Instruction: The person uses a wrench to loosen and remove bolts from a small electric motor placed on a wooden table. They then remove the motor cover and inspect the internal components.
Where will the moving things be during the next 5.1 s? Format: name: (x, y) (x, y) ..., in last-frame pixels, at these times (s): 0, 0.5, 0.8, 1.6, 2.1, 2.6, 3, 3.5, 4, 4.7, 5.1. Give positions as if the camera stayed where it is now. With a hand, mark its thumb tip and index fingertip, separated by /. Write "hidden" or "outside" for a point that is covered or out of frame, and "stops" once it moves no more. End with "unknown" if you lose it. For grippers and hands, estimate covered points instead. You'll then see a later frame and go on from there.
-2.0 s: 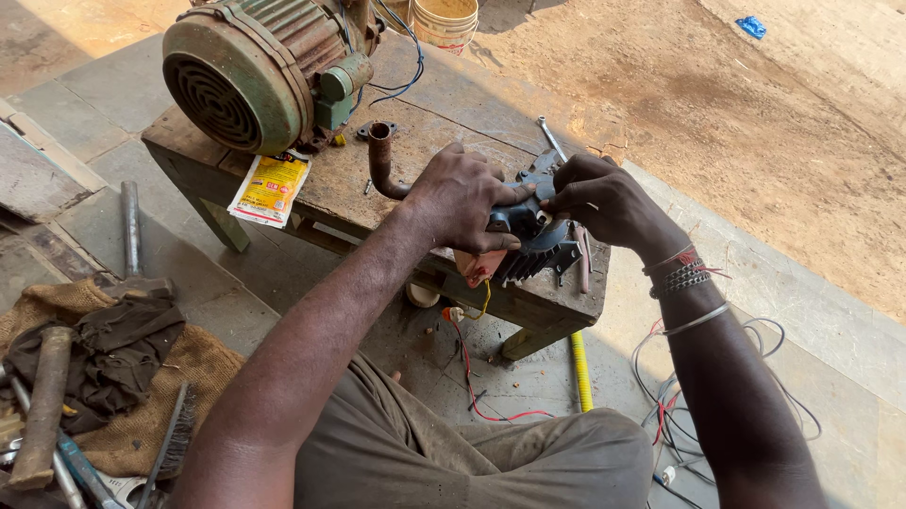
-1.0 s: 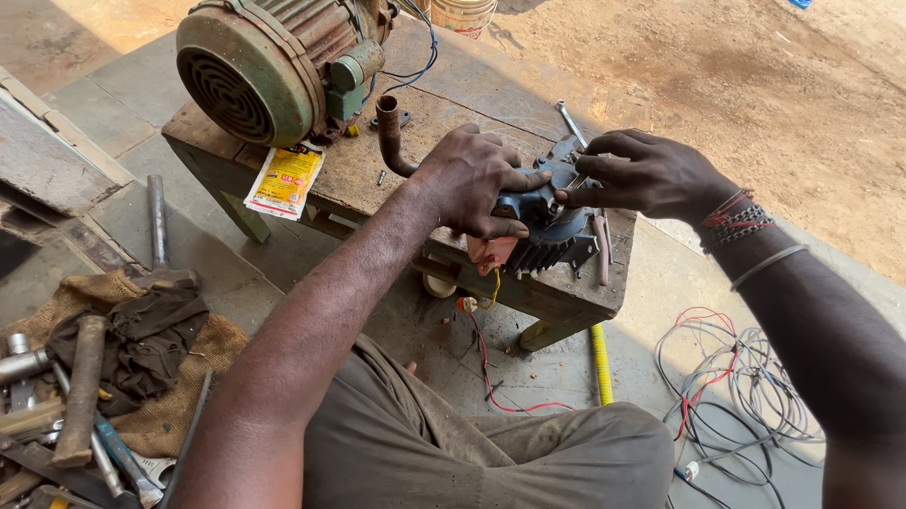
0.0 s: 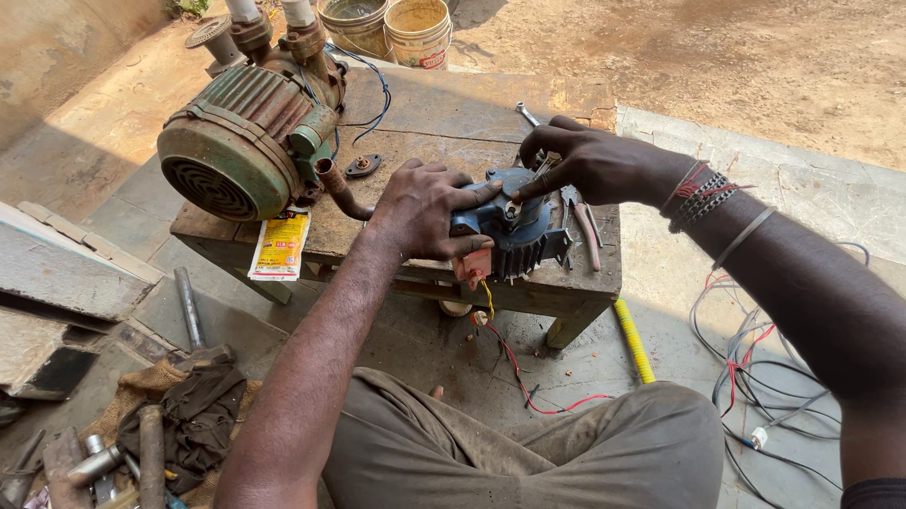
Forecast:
small blue pump motor with bent pipe: (507, 226) (507, 227) (503, 230) (502, 228) (499, 223) (492, 223) stops
small silver wrench: (534, 181) (533, 184) (530, 192) (529, 202) (529, 196) (529, 199) (533, 203) (530, 204) (530, 205) (533, 210) (529, 212)
left hand: (492, 252)/(495, 190) (493, 252)/(493, 193) (492, 256)/(492, 194) (491, 250)/(488, 194) (489, 246)/(484, 192) stops
right hand: (561, 183)/(508, 204) (550, 201)/(507, 210) (540, 210)/(504, 215) (523, 209)/(514, 205) (519, 206)/(513, 201) (509, 211)/(516, 201) stops

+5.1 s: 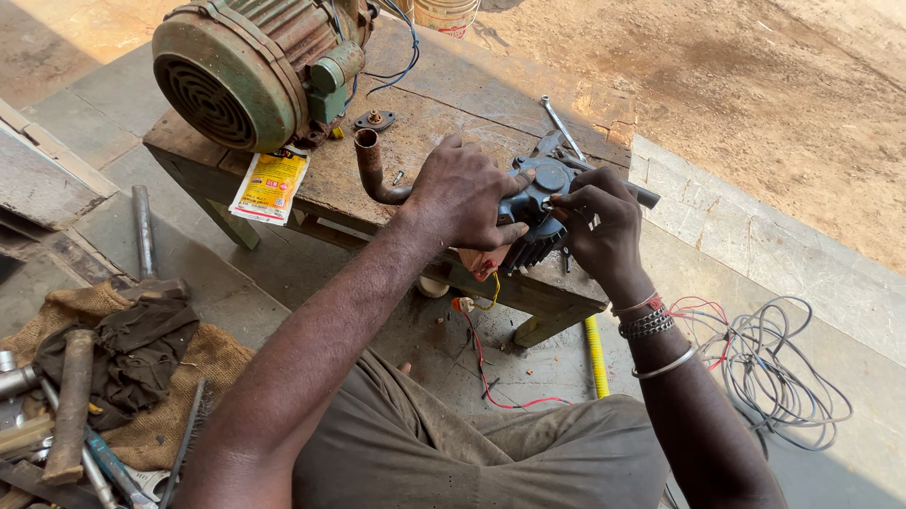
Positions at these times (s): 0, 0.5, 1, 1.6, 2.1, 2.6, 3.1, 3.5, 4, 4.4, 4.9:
small silver wrench: (576, 213) (580, 206) (568, 193) (567, 197) (566, 198) (573, 204) (576, 196) (578, 194) (577, 196) (566, 186) (592, 227)
right hand: (551, 207)/(563, 201) (558, 206)/(561, 196) (554, 207)/(549, 197) (550, 205)/(543, 198) (547, 210)/(553, 200) (555, 199)/(562, 199) (556, 203)/(555, 190) (557, 202)/(559, 190) (553, 202)/(555, 190) (559, 193)/(540, 185) (588, 231)/(587, 218)

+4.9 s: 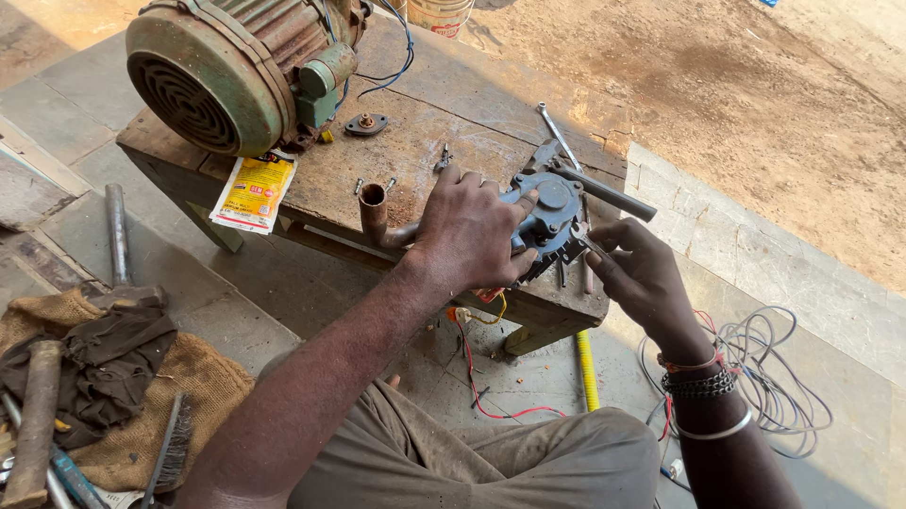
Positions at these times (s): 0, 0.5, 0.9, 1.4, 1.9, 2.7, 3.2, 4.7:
small silver wrench: (592, 247) (594, 240) (587, 229) (590, 238) (577, 232) (568, 229) (573, 233) (578, 232)
left hand: (530, 260)/(526, 194) (530, 257)/(520, 195) (532, 257)/(522, 194) (533, 258)/(522, 198) (530, 256)/(513, 204) (537, 255)/(507, 219) (543, 260)/(522, 199) (539, 259)/(517, 212)
right hand: (589, 252)/(587, 238) (579, 242)/(582, 232) (578, 232)/(580, 223) (582, 242)/(583, 234) (570, 235)/(577, 236) (565, 236)/(567, 239) (566, 246)/(567, 242) (563, 237)/(571, 232)

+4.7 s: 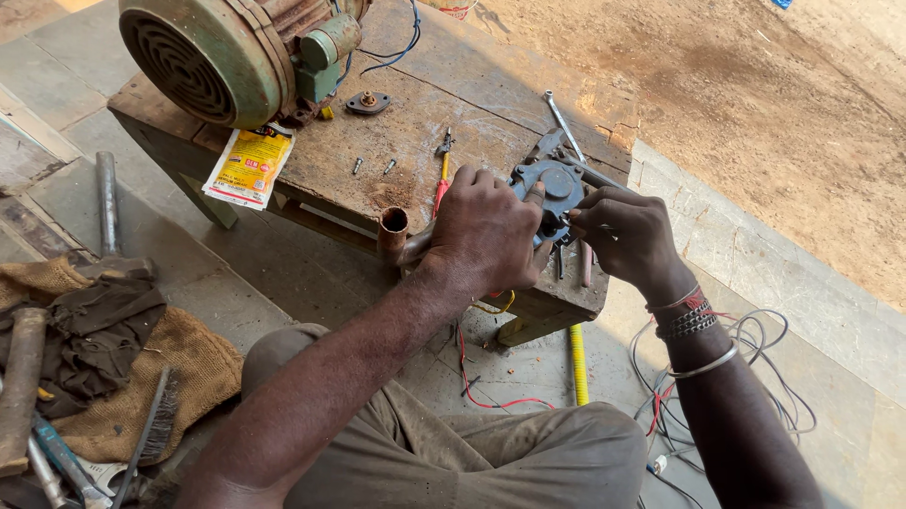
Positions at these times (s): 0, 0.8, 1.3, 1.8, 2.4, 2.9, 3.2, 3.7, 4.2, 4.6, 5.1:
small blue pump motor with bent pipe: (539, 212) (538, 207) (530, 209) (522, 207) (507, 198) (511, 193) (505, 189) (511, 182) (524, 180) stops
small silver wrench: (583, 223) (563, 223) (602, 312) (544, 385) (555, 366) (564, 331) (588, 209) (560, 171) (573, 173) (575, 175) (578, 179)
left hand: (543, 248)/(524, 200) (552, 247)/(543, 183) (512, 252)/(510, 190) (454, 209)/(511, 176) (555, 243)/(561, 169) (510, 249)/(574, 177) (557, 251)/(517, 161) (551, 222)/(529, 168) (541, 235)/(539, 170) (556, 222)/(537, 165) (557, 218)/(537, 161)
right hand: (568, 228)/(577, 223) (557, 240)/(559, 241) (593, 311)/(594, 303) (537, 387)/(537, 379) (550, 368)/(548, 358) (558, 332)/(556, 323) (582, 218)/(586, 206) (564, 177)/(561, 169) (576, 186)/(572, 181) (565, 182)/(568, 179) (563, 181)/(568, 178)

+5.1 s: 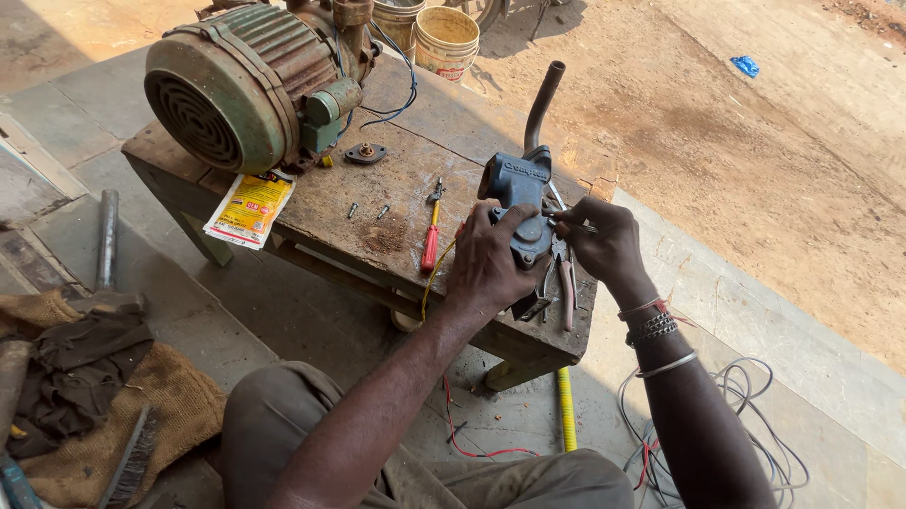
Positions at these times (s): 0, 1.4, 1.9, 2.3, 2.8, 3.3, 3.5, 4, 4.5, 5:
small silver wrench: (569, 223) (546, 243) (536, 247) (559, 262) (556, 251) (579, 248) (563, 244) (558, 248) (562, 256) (555, 262)
right hand: (555, 225)/(560, 222) (545, 254)/(537, 243) (547, 252)/(540, 253) (546, 270)/(544, 256) (537, 257)/(530, 248) (560, 257)/(564, 246) (554, 256)/(560, 247) (549, 253)/(559, 247) (552, 260)/(565, 260) (554, 267)/(562, 268)

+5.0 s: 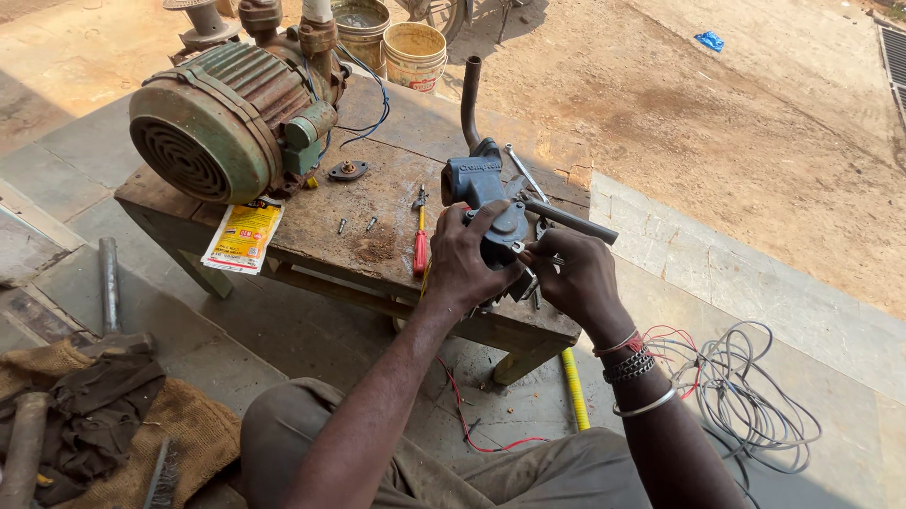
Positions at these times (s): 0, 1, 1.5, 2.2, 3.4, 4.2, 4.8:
small blue pump motor with bent pipe: (490, 221) (489, 224) (495, 228) (485, 239) (485, 239) (514, 229) (543, 253)
small silver wrench: (535, 253) (538, 258) (617, 238) hidden (307, 204) stops
hammer with metal pipe handle: (558, 216) (558, 216) (558, 216) (558, 216) (521, 141) (518, 147) (515, 152)
pliers with pink handles: (545, 277) (545, 277) (545, 277) (545, 277) (531, 189) (528, 184) (525, 180)
left hand: (533, 261)/(505, 201) (527, 257)/(497, 205) (521, 278)/(474, 209) (328, 210)/(321, 182) (387, 264)/(372, 237) (582, 111)/(568, 123) (633, 186)/(620, 175)
right hand: (529, 256)/(537, 256) (527, 254)/(536, 256) (609, 252)/(609, 240) (507, 423)/(513, 402) (529, 212)/(530, 185) (522, 289)/(571, 223) (543, 294)/(558, 267)

